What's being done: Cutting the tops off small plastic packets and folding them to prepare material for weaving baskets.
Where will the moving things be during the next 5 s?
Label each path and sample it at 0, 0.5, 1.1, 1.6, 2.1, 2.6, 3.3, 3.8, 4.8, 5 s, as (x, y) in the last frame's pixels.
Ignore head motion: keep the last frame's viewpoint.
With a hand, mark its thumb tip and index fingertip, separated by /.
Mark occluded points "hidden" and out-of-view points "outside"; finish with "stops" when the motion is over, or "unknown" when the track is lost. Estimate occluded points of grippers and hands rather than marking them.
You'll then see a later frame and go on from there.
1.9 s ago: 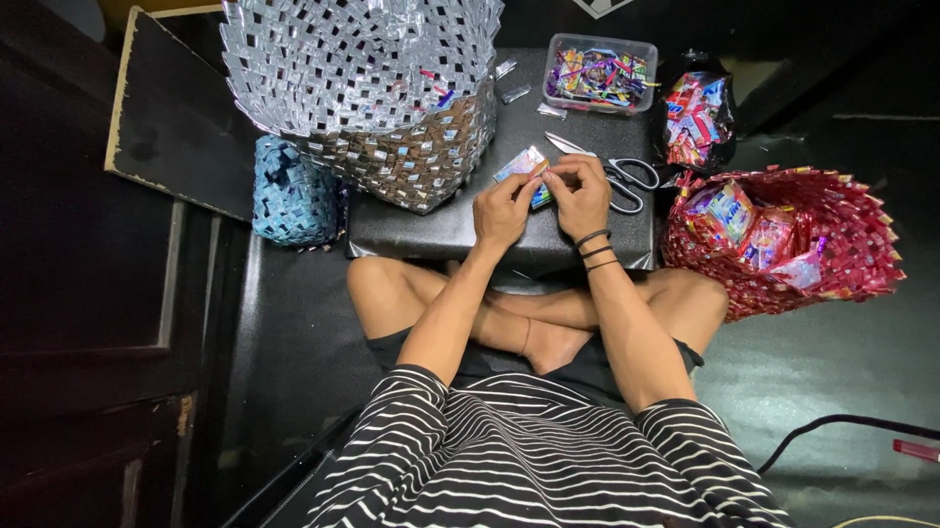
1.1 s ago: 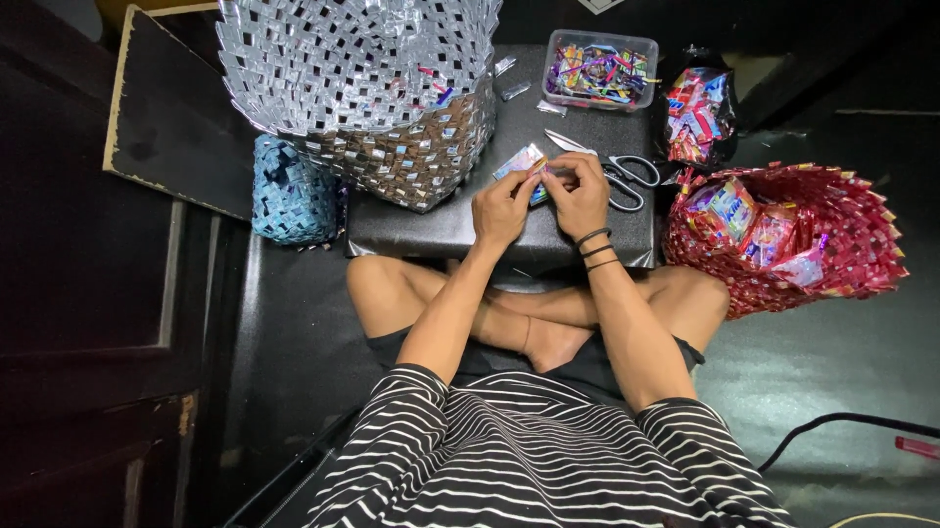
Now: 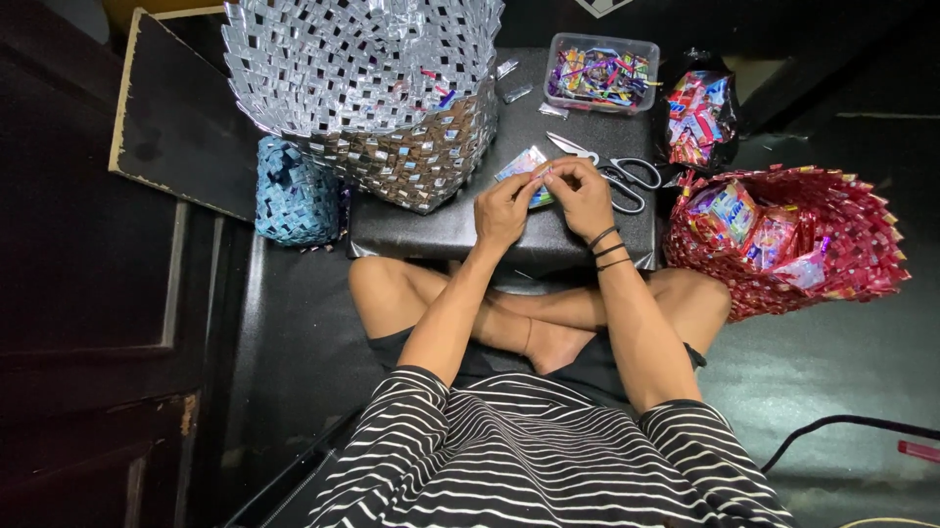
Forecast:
small colourful plastic packet: (542, 173) (541, 172) (541, 174) (543, 175) (543, 176) (545, 176) (557, 165) (548, 168) (543, 153) (547, 153)
left hand: (539, 182)/(537, 180) (538, 179)/(533, 179) (538, 180)/(533, 180) (541, 180)/(539, 178) (540, 183)/(542, 178) (540, 182)/(542, 178) (561, 193)/(551, 162) (534, 179)/(541, 173) (558, 163)/(546, 158) (561, 160)/(548, 154)
right hand: (543, 179)/(550, 177) (546, 177)/(552, 170) (547, 176)/(552, 169) (544, 179)/(552, 175) (546, 179)/(553, 177) (547, 181)/(553, 180) (567, 175)/(578, 153) (567, 177)/(568, 157) (612, 191)/(614, 170) (615, 192)/(620, 173)

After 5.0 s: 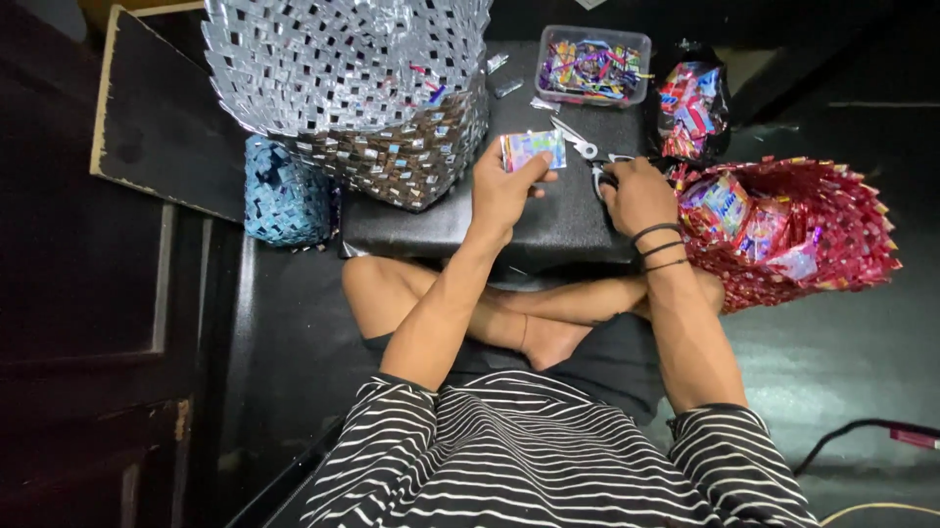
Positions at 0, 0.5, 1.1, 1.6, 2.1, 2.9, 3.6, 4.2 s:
black-handled scissors: (595, 158) (596, 173) (582, 198) (564, 199) (565, 199) (572, 190) (602, 119) (634, 98)
small colourful plastic packet: (535, 151) (531, 149) (524, 136) (528, 138) (531, 137) (541, 129) (575, 63) (570, 147)
left hand: (549, 159)/(535, 153) (549, 154)/(533, 150) (539, 143)/(523, 137) (545, 145)/(529, 138) (548, 144)/(533, 140) (561, 138)/(545, 133) (585, 73)/(579, 64) (561, 168)/(563, 161)
right hand: (605, 189)/(609, 170) (605, 211)/(620, 174) (571, 227)/(570, 198) (553, 226)/(551, 202) (552, 225)/(551, 203) (560, 209)/(554, 196) (586, 129)/(582, 132) (596, 140)/(614, 105)

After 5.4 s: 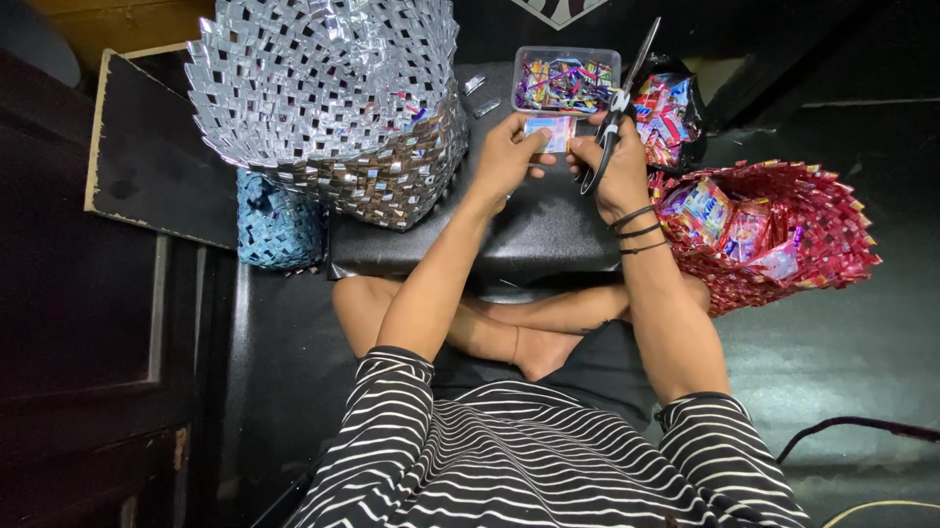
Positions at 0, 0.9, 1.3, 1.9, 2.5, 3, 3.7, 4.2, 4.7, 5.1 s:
black-handled scissors: (617, 110) (611, 110) (608, 111) (609, 115) (619, 138) (617, 143) (584, 139) (572, 190) (552, 178) (552, 178)
small colourful plastic packet: (548, 135) (546, 137) (547, 138) (554, 138) (555, 138) (558, 147) (547, 153) (550, 175) stops
left hand: (543, 133)/(545, 130) (556, 145)/(544, 131) (557, 146)/(543, 129) (551, 139)/(559, 120) (554, 138)/(546, 113) (546, 150)/(554, 145) (545, 160)/(539, 147) (545, 158)/(542, 179) (552, 170)/(527, 182) (551, 175)/(526, 183)
right hand: (576, 140)/(598, 119) (576, 140)/(592, 120) (574, 141)/(590, 120) (568, 146)/(593, 118) (576, 145)/(610, 120) (578, 147)/(612, 123) (561, 155)/(585, 122) (577, 207)/(582, 173) (571, 175)/(575, 144) (557, 188)/(558, 174)

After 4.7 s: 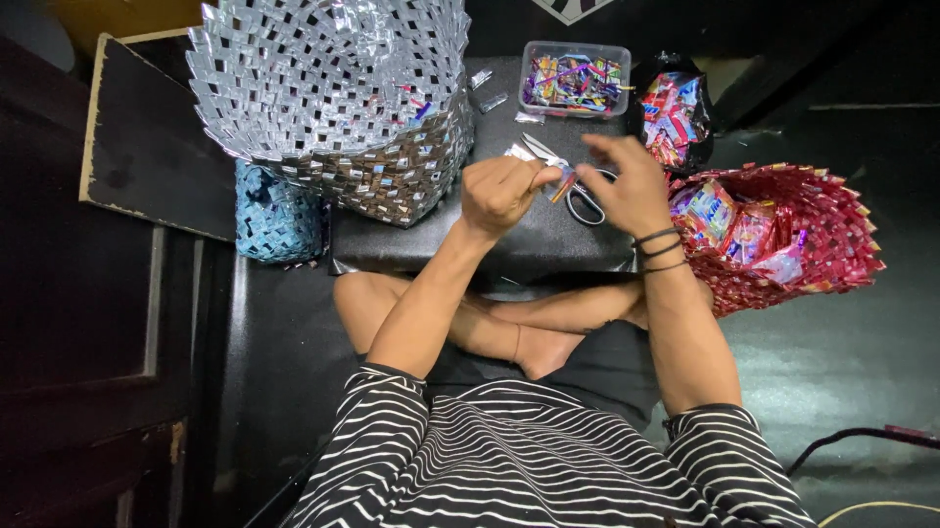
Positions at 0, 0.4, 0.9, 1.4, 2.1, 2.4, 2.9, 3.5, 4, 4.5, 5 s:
small colourful plastic packet: (561, 183) (562, 176) (562, 186) (559, 185) (549, 188) (546, 180) (558, 182) (554, 173) (553, 169) (543, 171) (552, 172)
left hand: (562, 167)/(536, 178) (560, 172)/(535, 179) (561, 173)/(566, 145) (555, 193)/(540, 191) (551, 159)/(532, 188) (552, 151)/(540, 185) (553, 155)/(550, 174) (552, 152)/(560, 159) (550, 147)/(545, 164) (561, 181)/(548, 175) (549, 168)/(525, 185)
right hand: (579, 172)/(584, 141) (565, 185)/(567, 171) (565, 205)/(566, 187) (562, 204)/(567, 186) (566, 192)/(560, 165) (554, 187)/(556, 163) (577, 163)/(574, 177) (584, 148)/(578, 152) (565, 167)/(567, 167) stops

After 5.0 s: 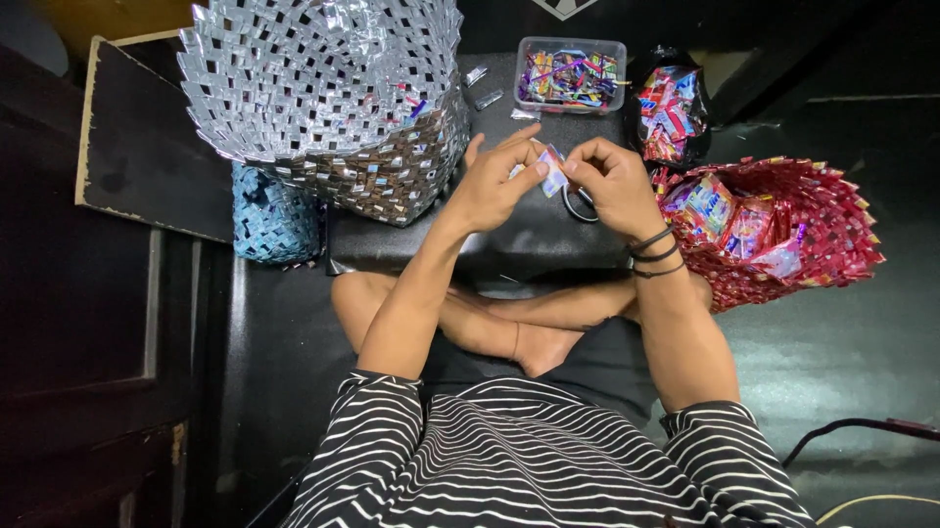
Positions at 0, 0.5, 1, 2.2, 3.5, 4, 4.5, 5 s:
black-handled scissors: (570, 185) (572, 179) (571, 168) (604, 183) (581, 193) stops
small colourful plastic packet: (549, 172) (550, 164) (543, 162) (538, 149) (531, 132) (531, 135) (533, 137) (539, 136)
left hand: (547, 167)/(522, 185) (538, 161)/(527, 176) (531, 154)/(515, 172) (531, 149)/(516, 165) (536, 130)/(530, 124) (536, 134)/(536, 137) (541, 137)/(541, 138) (543, 137)/(544, 138)
right hand: (566, 166)/(567, 168) (582, 211)/(590, 185) (582, 203)/(598, 175) (595, 218)/(606, 171) (574, 235)/(573, 203) stops

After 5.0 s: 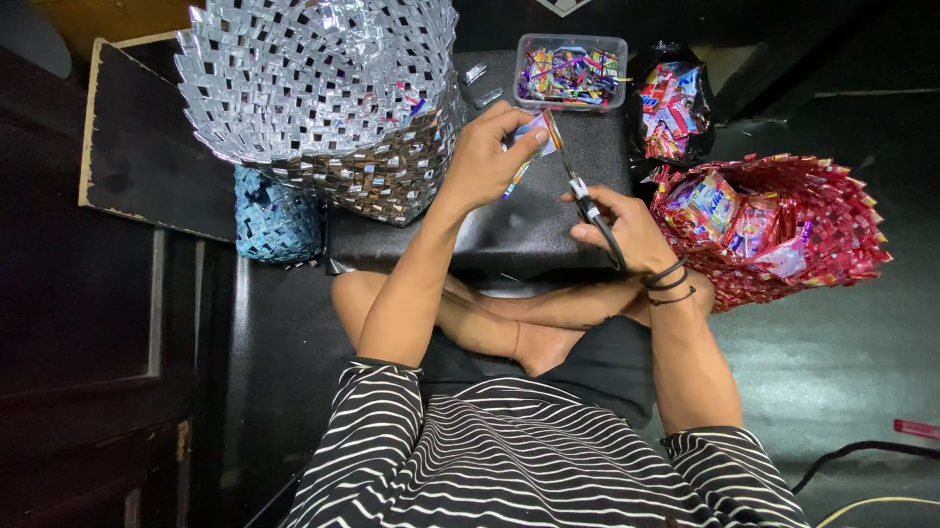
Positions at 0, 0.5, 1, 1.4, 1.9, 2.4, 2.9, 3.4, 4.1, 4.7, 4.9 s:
black-handled scissors: (580, 191) (581, 191) (583, 188) (584, 189) (591, 179) (608, 132) (593, 144) (580, 184) stops
small colourful plastic packet: (538, 133) (540, 135) (543, 133) (544, 132) (549, 129) (566, 85) (546, 85) (564, 132) (590, 148) (567, 180) (568, 192)
left hand: (542, 134)/(543, 136) (546, 140)/(546, 139) (548, 138)/(549, 134) (550, 135)/(552, 133) (556, 129)/(556, 124) (567, 83)/(569, 83) (547, 81)/(550, 89) (559, 157)/(550, 167) (562, 180)/(563, 169) (552, 168)/(558, 176) (560, 186)/(563, 188)
right hand: (572, 235)/(571, 202) (573, 234)/(571, 202) (573, 232)/(573, 201) (571, 230)/(572, 201) (571, 220)/(572, 192) (586, 165)/(584, 153) (581, 184)/(601, 150) (605, 148)/(599, 141) (585, 165)/(590, 168) (578, 191)/(578, 189) (575, 194)/(582, 186)

